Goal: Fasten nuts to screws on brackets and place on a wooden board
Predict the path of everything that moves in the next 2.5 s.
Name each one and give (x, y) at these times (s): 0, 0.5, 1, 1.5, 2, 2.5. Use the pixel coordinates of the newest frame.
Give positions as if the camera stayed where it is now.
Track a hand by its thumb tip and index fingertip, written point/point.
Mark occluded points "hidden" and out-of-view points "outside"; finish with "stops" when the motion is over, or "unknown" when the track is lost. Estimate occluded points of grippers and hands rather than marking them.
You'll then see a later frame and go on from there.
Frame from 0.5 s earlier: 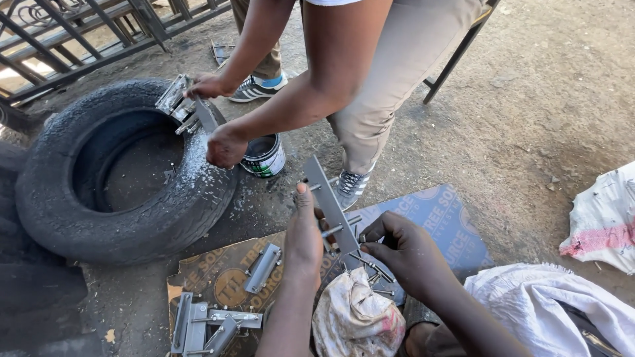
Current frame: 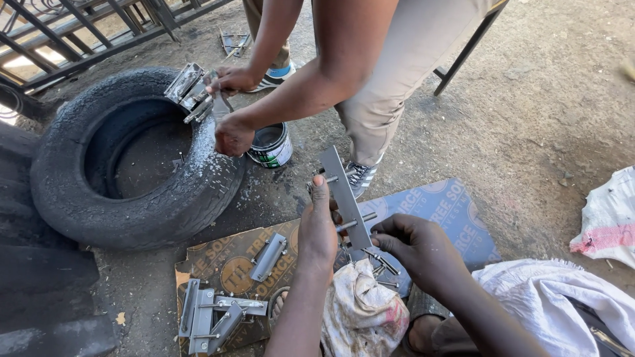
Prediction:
left hand: (318, 176)/(352, 191) (311, 173)/(323, 184) (314, 177)/(331, 184) (318, 174)/(341, 196) (321, 165)/(324, 183) (302, 170)/(323, 185)
right hand: (374, 240)/(374, 238) (377, 236)/(381, 223) (371, 240)/(379, 236) (374, 238)/(376, 231) (381, 223)/(382, 251) (447, 207)/(448, 224)

